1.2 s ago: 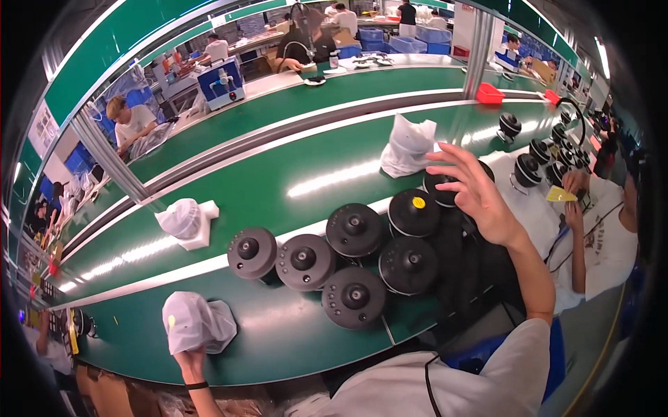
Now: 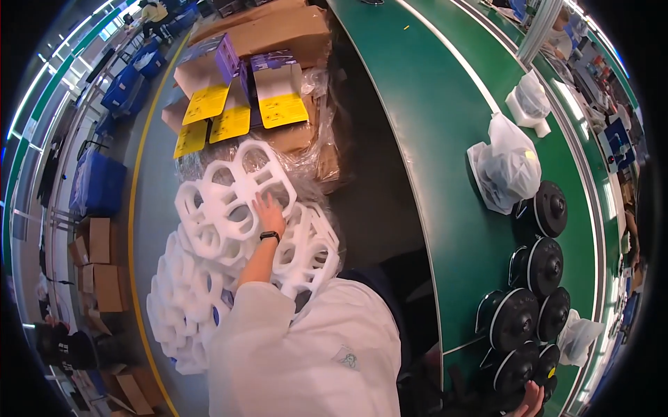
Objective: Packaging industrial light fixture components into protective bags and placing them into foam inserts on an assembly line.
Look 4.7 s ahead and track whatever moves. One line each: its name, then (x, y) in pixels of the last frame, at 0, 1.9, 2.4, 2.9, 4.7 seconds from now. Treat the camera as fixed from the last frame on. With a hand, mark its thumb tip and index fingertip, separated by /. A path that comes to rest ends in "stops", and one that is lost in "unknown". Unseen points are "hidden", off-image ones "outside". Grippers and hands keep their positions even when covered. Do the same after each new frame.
white foam ring insert: hidden (504, 211) (473, 94) (505, 130) (445, 69)
white foam ring insert: hidden (412, 189) (430, 30) (460, 48) (344, 57)
white foam ring insert: hidden (336, 123) (287, 187) (253, 173) (251, 129)
white foam ring insert: hidden (287, 57) (260, 114) (255, 125) (270, 30)
left hand: (284, 218)/(276, 201) (271, 75)/(275, 76) (242, 121)/(247, 123) (248, 127)/(231, 125) (320, 57)/(358, 55)
right hand: (531, 404)/(546, 385) (559, 227)/(565, 180) (498, 100)/(495, 106) (533, 146)/(537, 141) (478, 71)/(465, 61)

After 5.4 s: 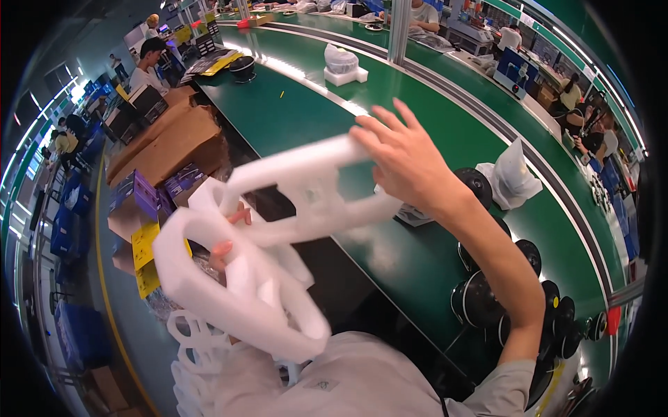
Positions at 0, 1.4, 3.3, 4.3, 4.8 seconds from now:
light fixture in white bag: (509, 177) (509, 177) (509, 177) (428, 132) (398, 132)
white foam ring insert: (360, 182) (345, 126) (338, 125) stops
white foam ring insert: (266, 201) (284, 191) (331, 167) stops
white foam ring insert: (282, 313) (312, 285) (424, 224) (369, 239) (389, 211)
white foam ring insert: (200, 253) (239, 218) (392, 147) (315, 205) (326, 197)
white double-ring foam insert: (261, 250) hidden (276, 125) stops
left hand: (259, 246)/(267, 225) (246, 222)/(250, 207) (377, 134)/(376, 132) (307, 216)/(310, 206) (313, 209)/(316, 200)
right hand: (375, 168)/(359, 129) (333, 149)/(356, 126) (426, 173)/(425, 148) (439, 120)/(423, 127) (409, 111)/(413, 111)

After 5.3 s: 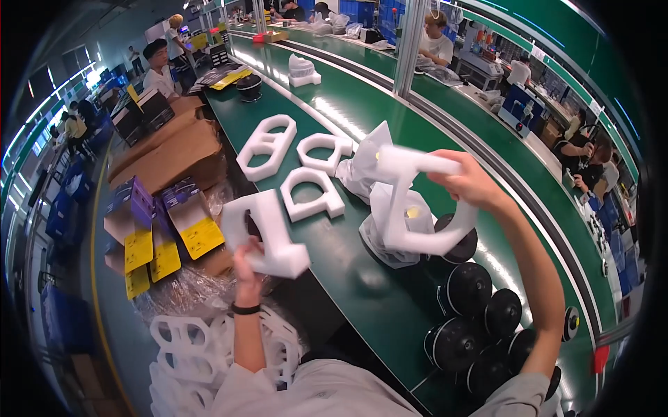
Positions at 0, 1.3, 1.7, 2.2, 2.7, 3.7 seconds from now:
white foam ring insert: (426, 203) (370, 304) (355, 291) (345, 309) (357, 267) (357, 267)
white foam ring insert: (264, 234) (307, 244) (263, 247) (257, 254) (257, 258) (290, 132)
left hand: (239, 242)/(253, 239) (295, 250)/(289, 235) (259, 256)/(252, 239) (252, 256)/(243, 240) (255, 260)/(247, 246) (294, 133)/(278, 121)
right hand: (425, 186)/(417, 177) (387, 338)/(381, 307) (374, 277)/(372, 264) (364, 311)/(370, 289) (397, 278)/(378, 261) (398, 186)/(400, 173)

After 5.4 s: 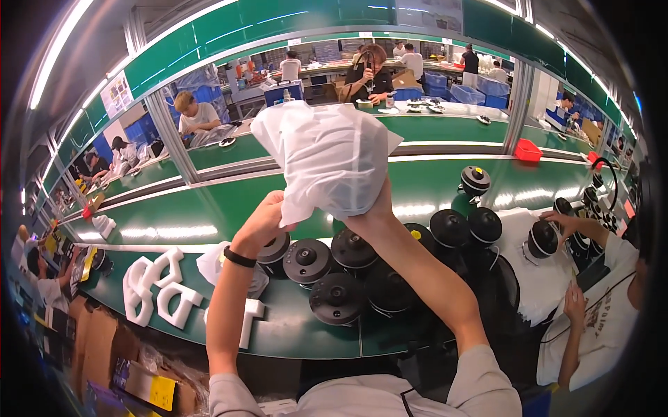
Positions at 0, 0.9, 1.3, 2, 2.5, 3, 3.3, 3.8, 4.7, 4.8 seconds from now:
light fixture in white bag: (329, 160) (308, 161) (309, 196) (378, 193) (372, 252) (376, 211) (393, 207) (438, 191) (348, 164) (359, 168)
left hand: (301, 197)/(309, 198) (276, 212)/(280, 185) (273, 132)/(287, 132) (364, 187)/(370, 147) (375, 271)/(382, 221) (360, 206)/(355, 189) (360, 167)/(367, 163) (396, 167)/(408, 147) (311, 118)/(314, 102) (310, 139)/(315, 117)
right hand: (374, 151)/(336, 142) (375, 176)/(347, 161) (341, 232)/(324, 210) (357, 185)/(364, 159) (341, 226)/(347, 215) (408, 218)/(417, 157) (389, 263)/(448, 217) (480, 215)/(422, 215) (357, 217)/(391, 180) (369, 214)/(373, 184)

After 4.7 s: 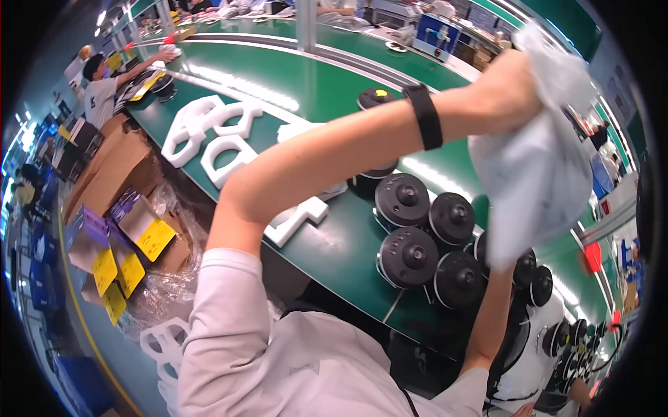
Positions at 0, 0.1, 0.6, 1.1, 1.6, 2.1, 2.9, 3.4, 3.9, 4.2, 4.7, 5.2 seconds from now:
light fixture in white bag: (532, 162) (543, 177) (440, 129) (269, 176) (270, 188) (272, 194) (256, 202) (406, 94) (385, 97) stops
white foam ring insert: (292, 216) (292, 216) (292, 216) (292, 216) (272, 222) (269, 222) (262, 227) (406, 119) (385, 116) stops
black round fixture with yellow sticker: (377, 102) (377, 102) (377, 102) (377, 102) (377, 102) (377, 102) (377, 102) (377, 102) (377, 102) (323, 62) (296, 52) (454, 72)
black round fixture with yellow sticker: (589, 248) (589, 248) (589, 248) (589, 248) (589, 248) (589, 248) (589, 248) (589, 248) (589, 248) (446, 140) (485, 104) (553, 308)
left hand: (555, 105)/(562, 93) (571, 136)/(584, 123) (424, 131)/(413, 86) (246, 177)/(258, 168) (254, 208)/(254, 201) (259, 211)/(252, 196) (288, 235)/(241, 213) (396, 131)/(392, 86) (305, 72)/(294, 77) (313, 77)/(297, 81) (253, 59)/(256, 57) (272, 33)/(317, 33)
right hand: (493, 208)/(537, 201) (507, 216)/(517, 188) (442, 166)/(440, 142) (264, 205)/(268, 138) (275, 212)/(269, 164) (280, 217)/(270, 171) (262, 231)/(252, 179) (394, 102)/(420, 77) (458, 123)/(476, 116) (459, 150)/(455, 154) (462, 128)/(456, 125) (553, 321)/(557, 307)

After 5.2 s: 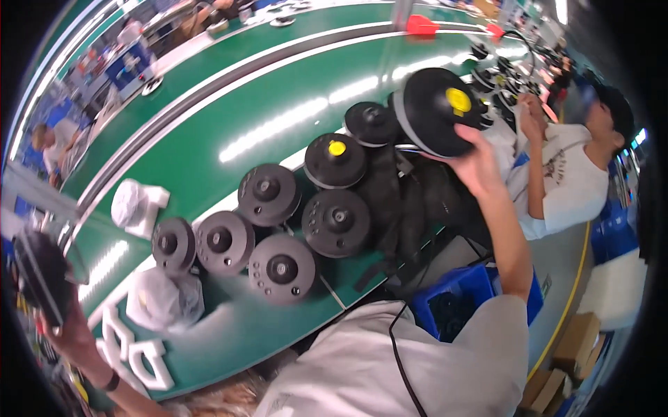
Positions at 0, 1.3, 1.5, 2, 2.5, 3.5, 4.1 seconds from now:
light fixture in white bag: (165, 299) (165, 299) (165, 299) (165, 299) (159, 301) (108, 293) (66, 277)
black round fixture with yellow sticker: (44, 276) (193, 360) (196, 352) (196, 346) stops
black round fixture with yellow sticker: (438, 112) (228, 334) (229, 316) (229, 310) stops
left hand: (44, 330)/(43, 286) (205, 372)/(190, 359) (207, 367)/(192, 359) (201, 363)/(179, 355) (172, 322)/(165, 304) (101, 311)/(84, 304) (37, 311)/(42, 290)
right hand: (455, 127)/(442, 109) (241, 346)/(233, 303) (242, 327)/(243, 294) (272, 386)/(249, 368) (168, 323)/(140, 283) (98, 263)/(102, 269) (72, 231)/(66, 229)

